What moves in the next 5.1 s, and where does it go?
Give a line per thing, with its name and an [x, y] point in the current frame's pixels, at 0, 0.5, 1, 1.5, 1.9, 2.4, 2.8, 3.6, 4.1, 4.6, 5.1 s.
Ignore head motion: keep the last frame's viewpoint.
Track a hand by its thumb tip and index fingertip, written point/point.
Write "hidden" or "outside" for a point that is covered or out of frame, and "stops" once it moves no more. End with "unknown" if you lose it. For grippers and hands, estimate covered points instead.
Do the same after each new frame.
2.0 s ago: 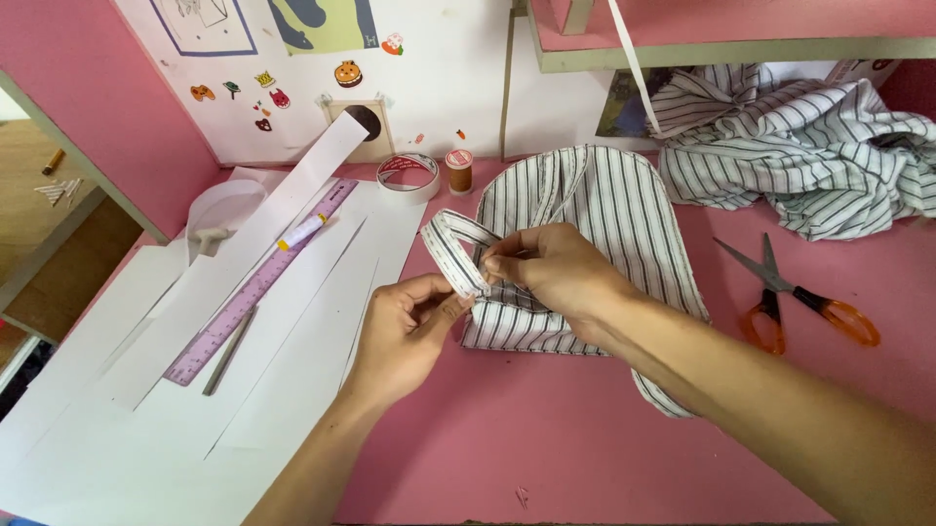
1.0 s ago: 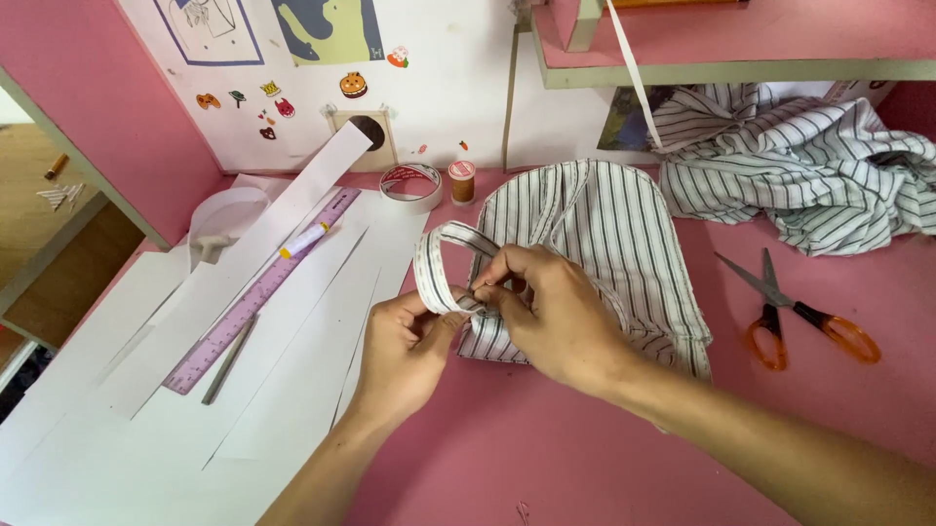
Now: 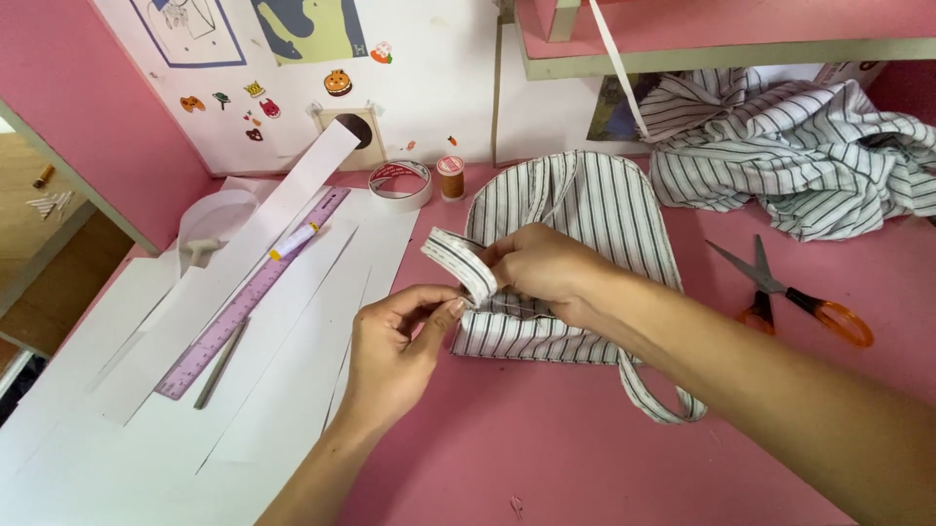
striped fabric bag with straps: [562, 259] [560, 267] [563, 267] [560, 271] [557, 270] [559, 280] [562, 277] [552, 279] [566, 287] [572, 289] [592, 313]
sewing needle with thread: hidden hidden hidden hidden hidden hidden [475, 385] [592, 523] [609, 475] [462, 376] [497, 390]
left hand: [455, 304]/[467, 306] [453, 308]/[467, 309] [453, 313]/[468, 316] [451, 312]/[465, 313] [440, 310]/[456, 313] [449, 325]/[458, 315] [441, 322]/[456, 316] [426, 302]/[430, 306] [425, 348]/[450, 320] [433, 331]/[443, 321] [488, 365]/[478, 377]
right hand: [480, 286]/[469, 281] [473, 299]/[476, 291] [484, 296]/[486, 292] [486, 297]/[486, 297] [476, 293]/[470, 294] [476, 365]/[462, 351] [479, 397]/[498, 388] outside [625, 488]/[598, 487] [463, 385]/[463, 374] [514, 396]/[494, 392]

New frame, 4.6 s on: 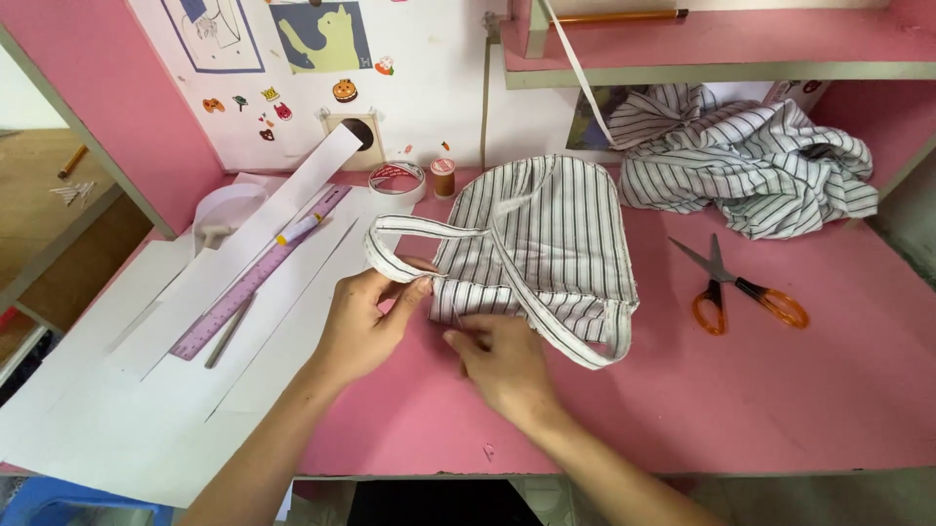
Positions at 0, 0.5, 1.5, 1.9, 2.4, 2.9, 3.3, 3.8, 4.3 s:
striped fabric bag with straps: [537, 250] [548, 262] [563, 259] [567, 260] [563, 250] [568, 259] [574, 261] [565, 260] [559, 259]
sewing needle with thread: [446, 330] [472, 326] [518, 298] [525, 313] [530, 323] [518, 341] [569, 354] [527, 336] [523, 340]
left hand: [422, 282]/[430, 275] [465, 302]/[457, 315] [497, 317]/[495, 314] [496, 313]/[506, 314] [518, 310]/[521, 299] [499, 301]/[507, 304] [504, 301]/[506, 311] [481, 307]/[499, 313] [475, 308]/[489, 314]
right hand: [447, 336]/[448, 331] [486, 331]/[470, 328] [536, 290]/[519, 289] [547, 311]/[530, 305] [538, 339]/[529, 334] [540, 372]/[533, 354] [578, 361]/[566, 364] [534, 337]/[525, 334] [535, 344]/[511, 357]

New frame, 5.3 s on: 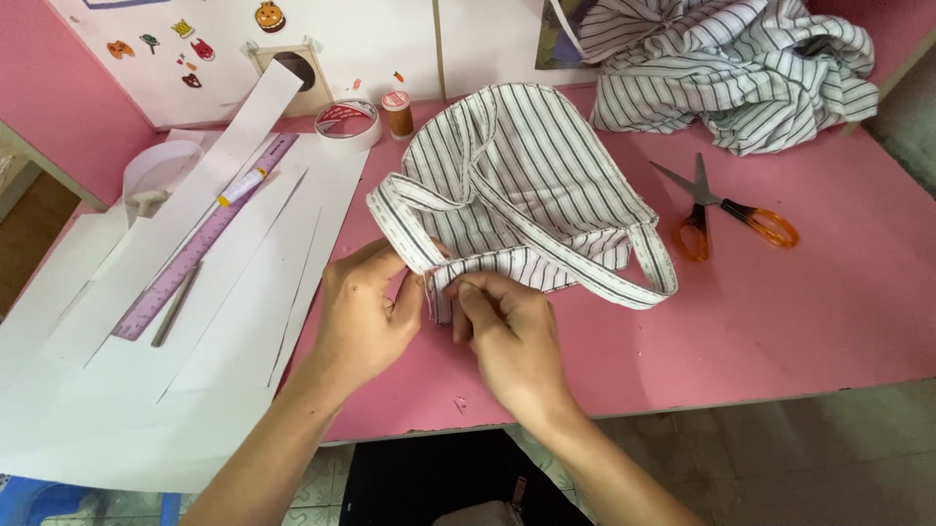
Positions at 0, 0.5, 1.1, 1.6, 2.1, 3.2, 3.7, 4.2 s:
left hand: [415, 264]/[436, 258] [432, 277]/[449, 279] [426, 290]/[424, 270] [428, 283]/[420, 273] [429, 275]/[416, 300] [417, 296]/[436, 271] [413, 292]/[421, 291] [409, 290]/[425, 276]
right hand: [470, 293]/[443, 302] [459, 288]/[434, 301] [457, 294]/[439, 301] [460, 305]/[439, 300] [458, 302]/[436, 309] [455, 305]/[437, 319] [450, 303]/[433, 321] [448, 289]/[428, 290]

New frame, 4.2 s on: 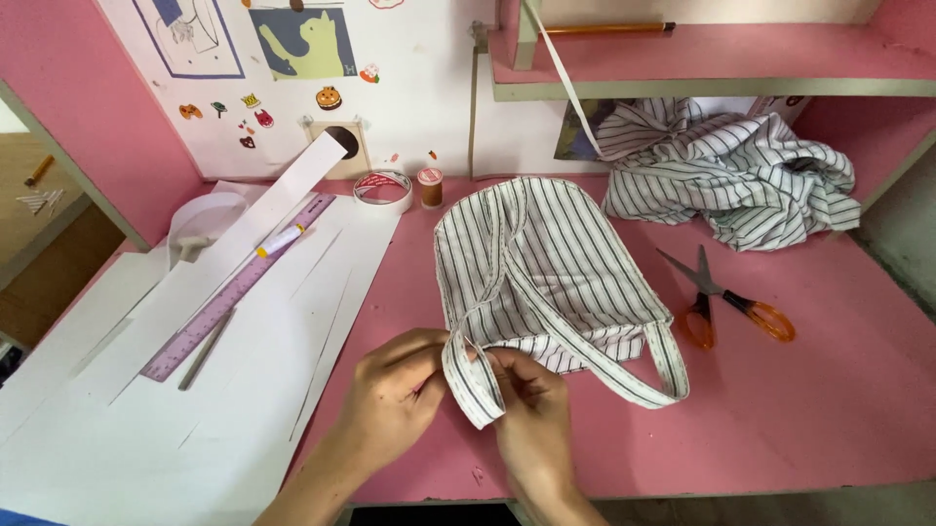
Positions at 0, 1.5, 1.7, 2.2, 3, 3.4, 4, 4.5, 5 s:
sewing needle with thread: hidden [713, 147] [768, 148] [806, 174] [669, 199] [603, 192] [462, 282] [450, 314] [455, 311]
left hand: [454, 360]/[471, 349] [419, 354]/[444, 339] [418, 352]/[445, 340] [427, 366]/[450, 346] [467, 218]/[475, 151] [423, 241]/[398, 274] [415, 358]/[440, 343] [421, 352]/[441, 336] [442, 338]/[438, 343]
right hand: [485, 360]/[467, 359] [708, 154]/[725, 161] [769, 151]/[773, 165] [810, 179]/[804, 183] [676, 216]/[666, 198] [627, 202]/[608, 187] [471, 282]/[456, 278] [464, 308]/[441, 309] [468, 308]/[444, 310]

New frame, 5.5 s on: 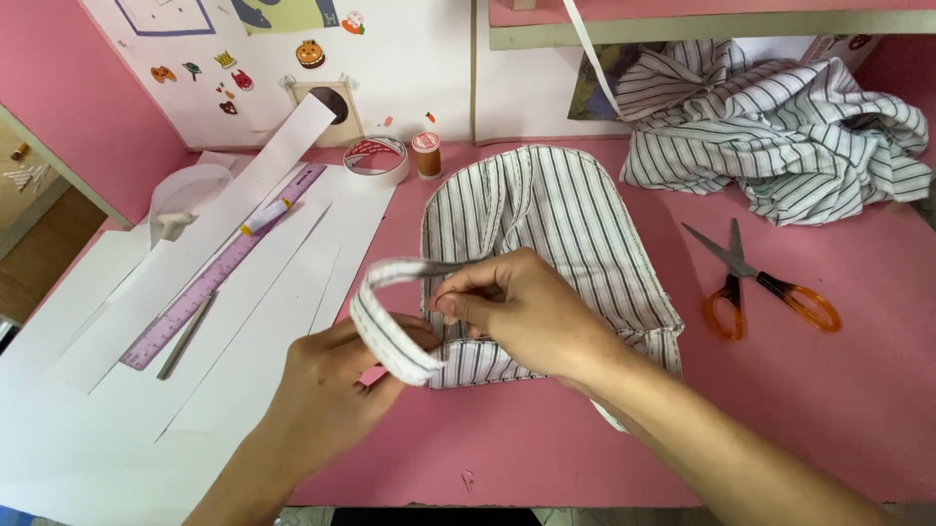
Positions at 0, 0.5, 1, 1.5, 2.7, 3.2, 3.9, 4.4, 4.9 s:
striped fabric bag with straps: [541, 269] [546, 268] [544, 267] [546, 269] [538, 269] [543, 276] [551, 286] [542, 292] [533, 293]
sewing needle with thread: [439, 313] [447, 322] [439, 316] [444, 314] [428, 319] [435, 330] [431, 340] hidden hidden
left hand: [417, 356]/[433, 340] [410, 352]/[435, 335] [414, 344]/[403, 366] [434, 354]/[446, 325] [411, 364]/[429, 336] [430, 360]/[430, 338] [418, 366]/[436, 340] [418, 368]/[417, 375] [417, 347]/[394, 364]
right hand: [443, 303]/[426, 310] [439, 309]/[430, 310] [437, 311]/[429, 313] [437, 303]/[433, 301] [424, 315]/[425, 310] [435, 324]/[442, 315] [435, 338]/[435, 330] [423, 318]/[433, 312] [436, 317]/[434, 312]

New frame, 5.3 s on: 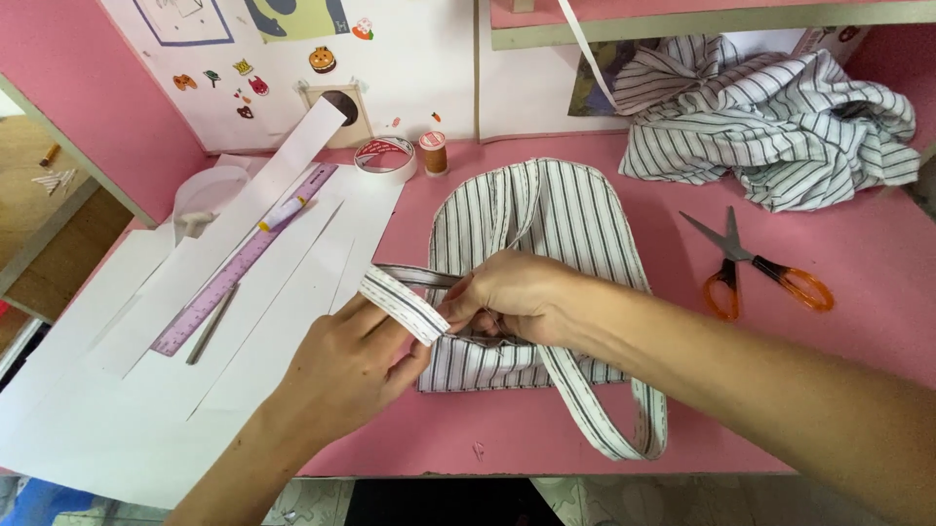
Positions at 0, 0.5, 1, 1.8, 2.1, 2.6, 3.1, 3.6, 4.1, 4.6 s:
striped fabric bag with straps: [534, 278] [526, 269] [513, 281] [509, 296] [503, 299] [538, 317] [542, 299] [540, 282] [544, 285] [572, 307]
sewing needle with thread: hidden [441, 311] [429, 324] hidden hidden [440, 395] [704, 471] [711, 412] [763, 371] [588, 399]
left hand: [421, 333]/[406, 340] [400, 334]/[378, 351] [408, 334]/[368, 353] [387, 344]/[386, 343] [385, 355]/[382, 355] [422, 368]/[409, 392] [431, 327]/[409, 358] [429, 301]/[405, 336] [419, 325]/[431, 315] [489, 381]/[494, 379]
right hand: [450, 323]/[442, 312] [442, 306]/[443, 307] [434, 326]/[437, 332] [460, 220]/[468, 194] [436, 324]/[400, 314] [453, 412]/[446, 409] [721, 486]/[711, 501] [716, 426]/[718, 434] [765, 400]/[764, 370] [610, 414]/[587, 395]

